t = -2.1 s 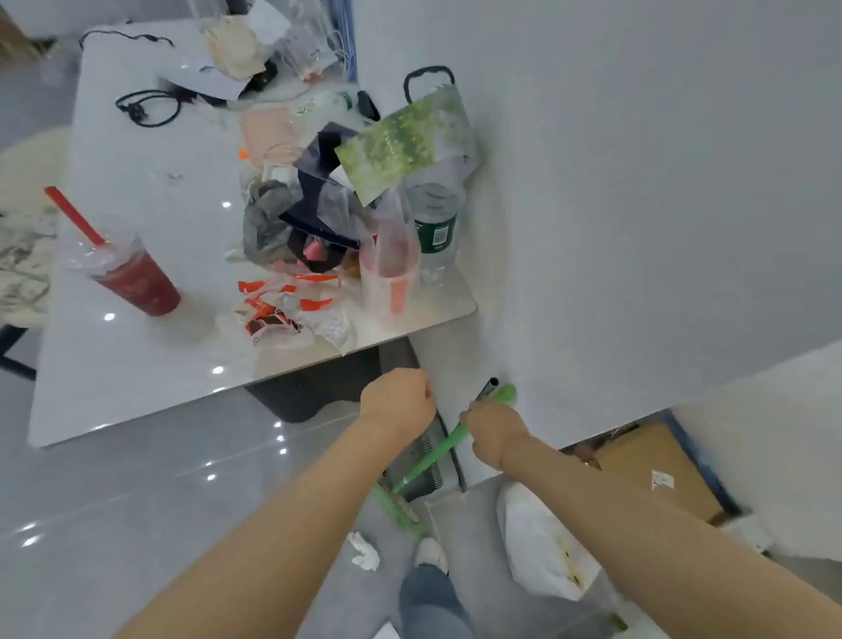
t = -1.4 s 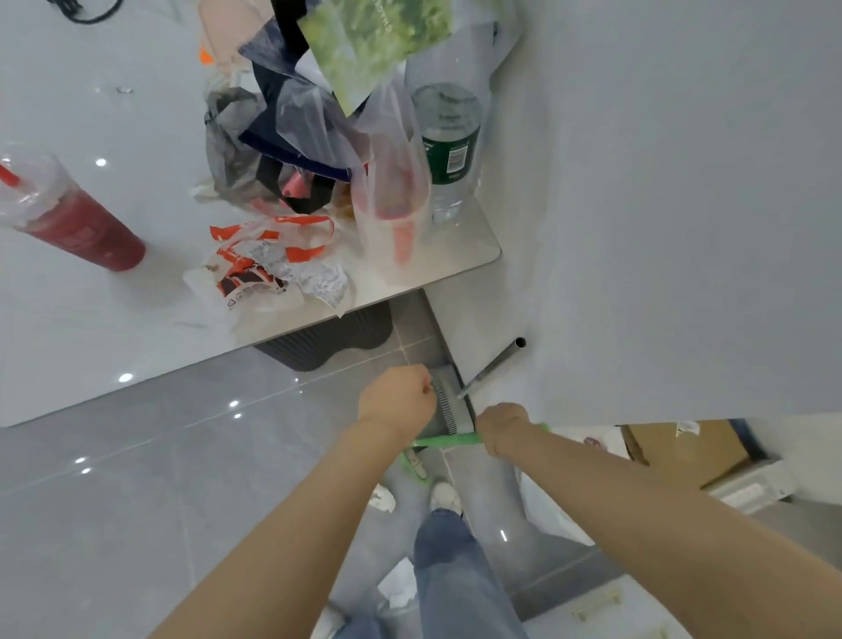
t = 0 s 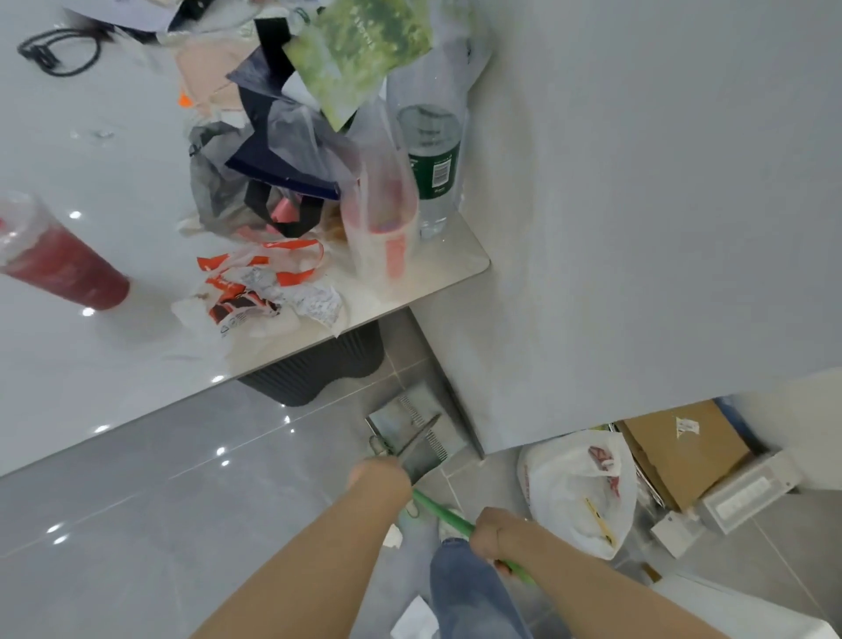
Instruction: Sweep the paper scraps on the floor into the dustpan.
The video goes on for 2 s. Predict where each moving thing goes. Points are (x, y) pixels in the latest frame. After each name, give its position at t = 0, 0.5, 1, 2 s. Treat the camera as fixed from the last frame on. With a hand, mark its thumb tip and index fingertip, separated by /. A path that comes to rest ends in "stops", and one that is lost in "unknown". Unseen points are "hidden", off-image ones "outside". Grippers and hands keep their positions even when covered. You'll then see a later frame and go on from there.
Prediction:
green broom: (445, 515) (401, 604) (452, 610) outside
gray long-handled dustpan: (414, 430) (324, 530) (261, 573) outside
left hand: (390, 484)/(382, 469) (301, 638)/outside (249, 627)/outside outside
right hand: (486, 542)/(485, 547) outside outside outside

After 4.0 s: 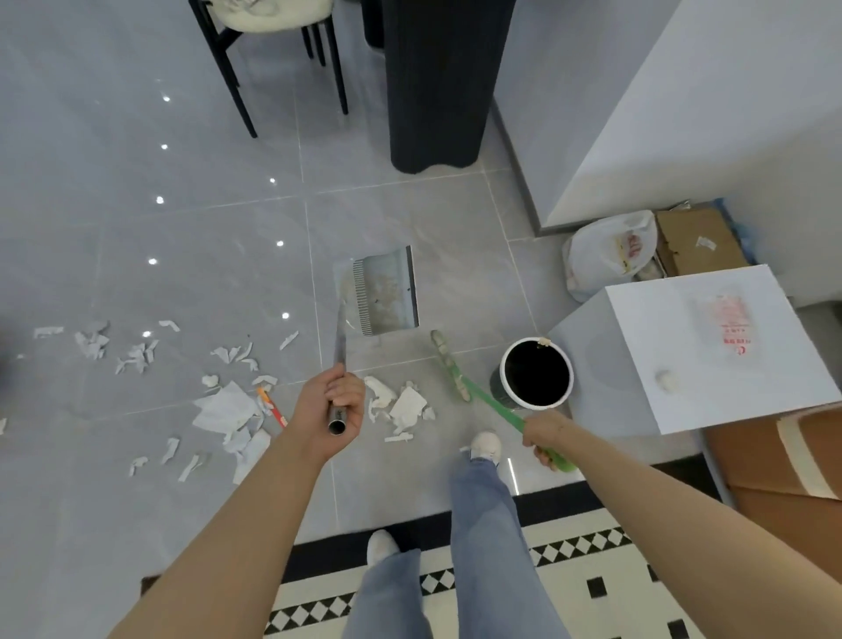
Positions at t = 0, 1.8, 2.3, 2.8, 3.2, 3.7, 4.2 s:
green broom: (487, 399) (458, 543) (489, 545) (431, 479) (443, 435) (426, 427) (364, 424)
gray long-handled dustpan: (378, 294) hidden hidden (335, 388) (273, 390) (286, 484) (274, 521)
square white paper scrap: (408, 406) (408, 406) (408, 406) (384, 431) (310, 477) stops
long crumpled white paper scrap: (379, 393) (379, 393) (379, 393) (365, 419) (326, 431) (326, 431) (294, 443)
right hand: (536, 443)/(526, 442) (480, 584)/(477, 592) (511, 586)/(510, 596) (466, 531)/(463, 532) (475, 472)/(478, 478) (470, 451)/(469, 461) (414, 448)/(413, 440)

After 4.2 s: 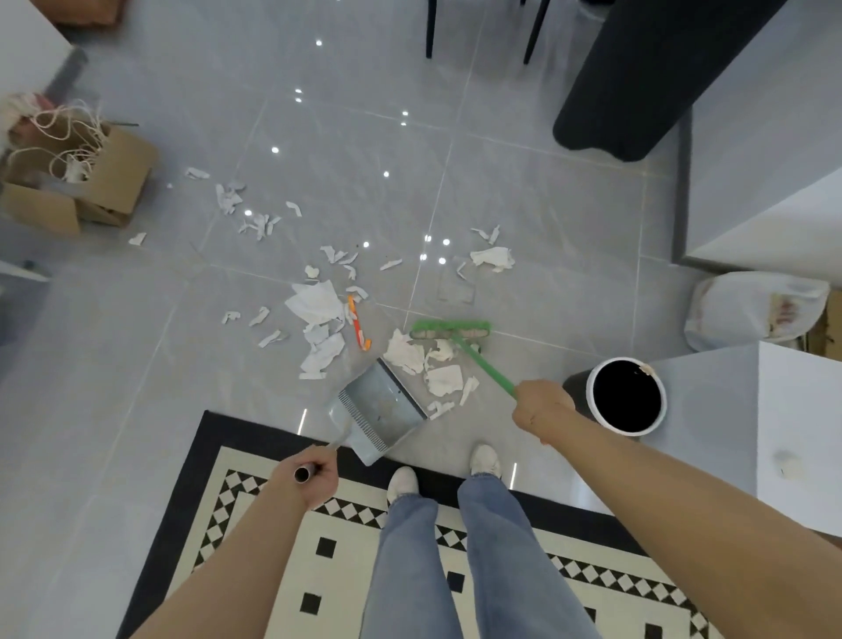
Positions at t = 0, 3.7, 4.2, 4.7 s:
green broom: (484, 365) (421, 416) (401, 448) (416, 445)
gray long-handled dustpan: (378, 411) (321, 441) (317, 441) (314, 441)
square white paper scrap: (443, 381) (335, 406) (314, 426) (289, 449)
long crumpled white paper scrap: (441, 350) (331, 445) hidden hidden
left hand: (309, 455)/(329, 440) (265, 479)/(264, 481) unknown
right hand: (529, 408)/(524, 401) (445, 457)/(449, 451) (432, 480)/(437, 479) (435, 478)/(437, 478)

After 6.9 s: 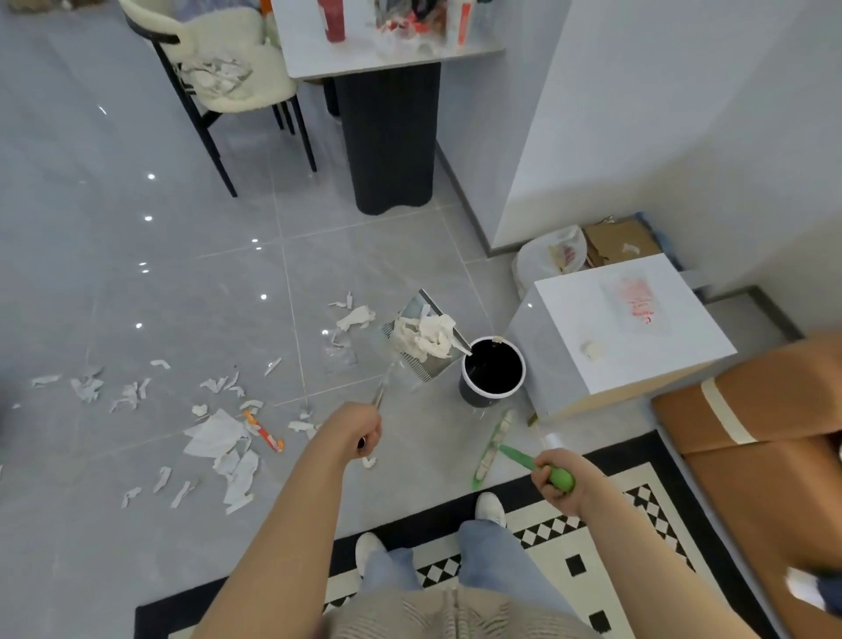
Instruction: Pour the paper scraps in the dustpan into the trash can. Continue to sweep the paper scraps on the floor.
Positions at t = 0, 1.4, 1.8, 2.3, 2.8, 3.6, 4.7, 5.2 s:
green broom: (513, 455) (576, 365) (568, 367) (568, 367) (569, 372) (565, 380) (400, 402) (354, 281)
gray long-handled dustpan: (421, 340) (504, 302) (520, 310) (518, 307) (518, 310) (514, 299) (311, 306) (244, 247)
square white paper scrap: (435, 333) (516, 313) (521, 312) (514, 310) (520, 331) hidden hidden hidden
left hand: (372, 430)/(378, 432) (455, 403)/(462, 401) (472, 418)/(482, 420) (488, 413)/(489, 418) (486, 421)/(491, 425) (489, 401)/(496, 402) (290, 368)/(289, 360) (237, 301)/(225, 287)
right hand: (535, 466)/(535, 461) (581, 383)/(588, 377) (579, 390)/(587, 386) (582, 390)/(591, 386) (584, 394)/(589, 390) (581, 403)/(586, 399) (425, 420)/(426, 413) (377, 313)/(377, 307)

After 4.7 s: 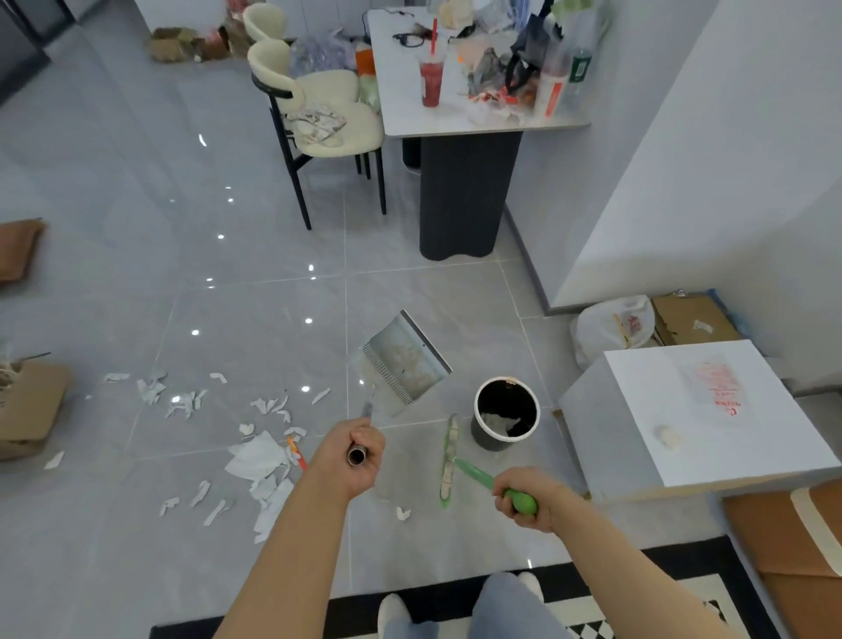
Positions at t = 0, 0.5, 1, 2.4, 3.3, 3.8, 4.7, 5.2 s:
green broom: (474, 472) (432, 335) (417, 289) (362, 376) (298, 491) (353, 481) (350, 464) (390, 471)
gray long-handled dustpan: (401, 361) (339, 292) (328, 241) (266, 296) (205, 434) (223, 460) (249, 533) (232, 539)
crumpled white tissue: (407, 359) (407, 359) (407, 359) (374, 437) (389, 464) stops
clear plastic scrap: (385, 392) (385, 392) (385, 392) (340, 447) (317, 499) (353, 506) (359, 512) (359, 512)
left hand: (373, 420)/(374, 414) (324, 342)/(319, 330) (323, 289)/(319, 284) (246, 357)/(234, 355) (170, 514)/(158, 513) (190, 545)/(179, 550) (199, 601)/(190, 600) (185, 577)/(178, 576)
right hand: (499, 497)/(501, 489) (451, 370)/(454, 365) (434, 302)/(436, 308) (406, 386)/(404, 391) (352, 508)/(352, 503) (404, 478)/(404, 473) (384, 491)/(390, 489) (421, 511)/(423, 504)

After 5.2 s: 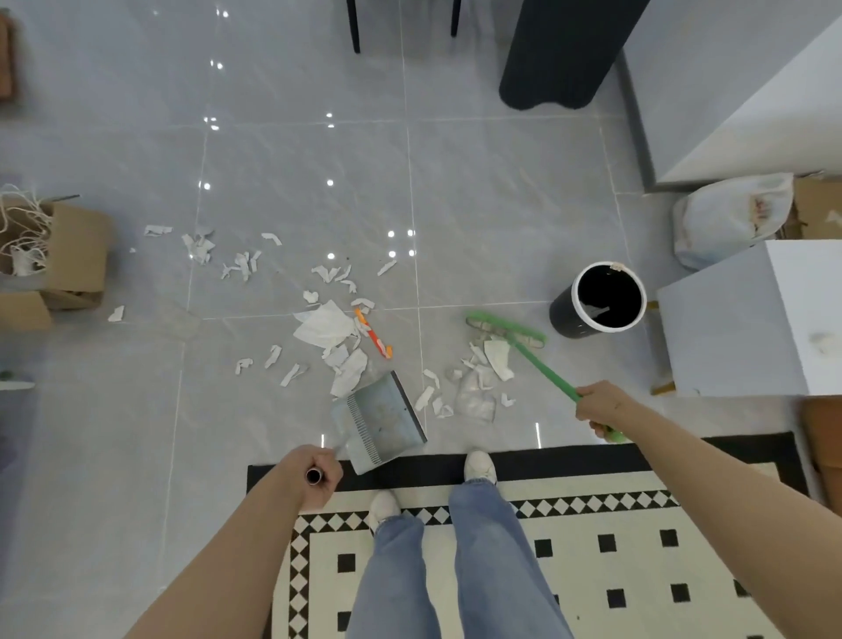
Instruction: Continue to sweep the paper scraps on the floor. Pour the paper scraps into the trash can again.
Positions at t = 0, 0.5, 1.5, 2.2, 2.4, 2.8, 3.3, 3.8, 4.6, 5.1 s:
green broom: (539, 365) (449, 434) (432, 442) (409, 467) (417, 467) (465, 486) (564, 505) (711, 452) outside outside
gray long-handled dustpan: (379, 423) (370, 423) (347, 464) (328, 469) (327, 478) (342, 487) (447, 432) (684, 328) outside outside
crumpled white tissue: (497, 357) (411, 399) (360, 430) (346, 434) (345, 439) (361, 430) (432, 372) (580, 293) (719, 294) (721, 323)
clear plastic scrap: (475, 398) (428, 434) (374, 464) (362, 466) (364, 472) (380, 473) (459, 419) (634, 334) hidden hidden
orange and red wrapper: (374, 333) (374, 333) (374, 333) (360, 360) (364, 364) (373, 346) stops
left hand: (336, 456)/(333, 456) (321, 451)/(316, 448) (284, 496)/(277, 496) (277, 500)/(268, 498) (284, 512)/(265, 512) (307, 520)/(305, 517) (385, 462)/(379, 456) (616, 382)/(627, 369) (758, 363)/(790, 372) (754, 372)/(785, 374)
right hand: (587, 411)/(578, 402) (487, 499)/(476, 486) (479, 502)/(471, 486) (453, 511)/(451, 501) (477, 528)/(468, 502) (498, 554)/(495, 538) (578, 541)/(583, 549) (742, 476)/(731, 472) outside outside

